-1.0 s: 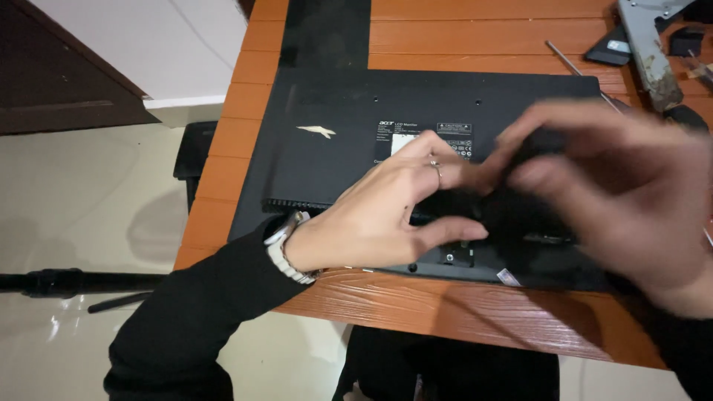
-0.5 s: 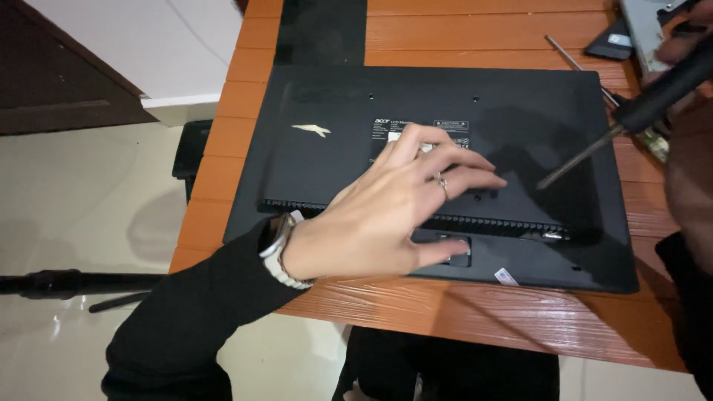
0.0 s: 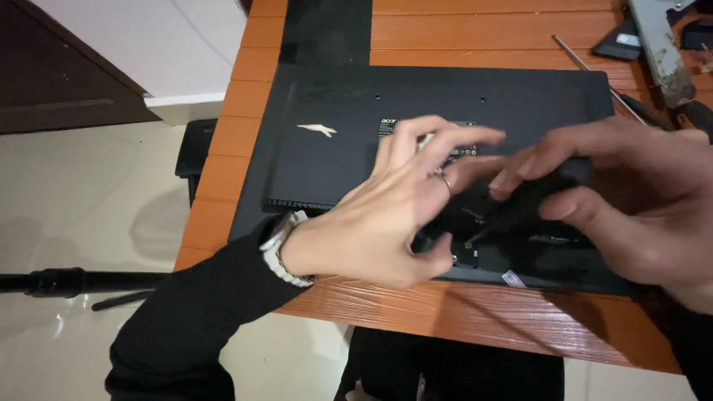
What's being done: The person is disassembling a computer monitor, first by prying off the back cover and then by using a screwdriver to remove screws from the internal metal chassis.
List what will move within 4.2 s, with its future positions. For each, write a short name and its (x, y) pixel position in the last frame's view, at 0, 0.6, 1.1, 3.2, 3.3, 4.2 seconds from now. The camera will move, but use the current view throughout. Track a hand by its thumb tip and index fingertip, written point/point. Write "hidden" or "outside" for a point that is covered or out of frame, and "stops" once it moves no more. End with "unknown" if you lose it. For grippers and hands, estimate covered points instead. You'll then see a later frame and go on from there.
black-handled screwdriver: (528, 203) (526, 206) (515, 221) hidden outside outside
left hand: (447, 235)/(454, 205) (412, 209)/(497, 158) (415, 206)/(487, 154) (355, 76)/(387, 57) (355, 80)/(383, 63) (363, 89)/(389, 82)
right hand: (546, 200)/(526, 163) (554, 199)/(524, 158) (562, 204)/(506, 185) unknown

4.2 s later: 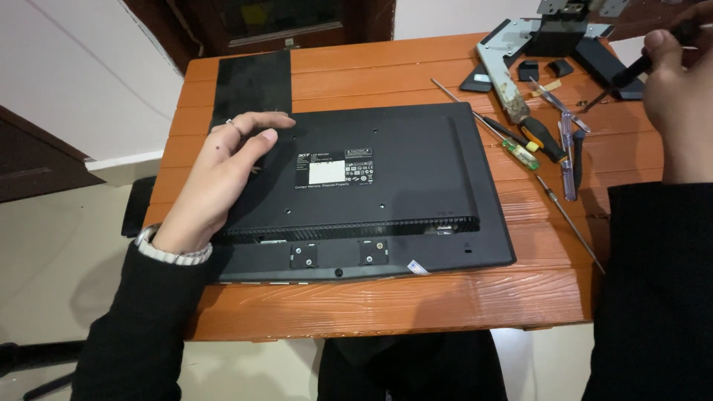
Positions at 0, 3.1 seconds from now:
left hand: (271, 132)/(293, 125) (242, 122)/(249, 149)

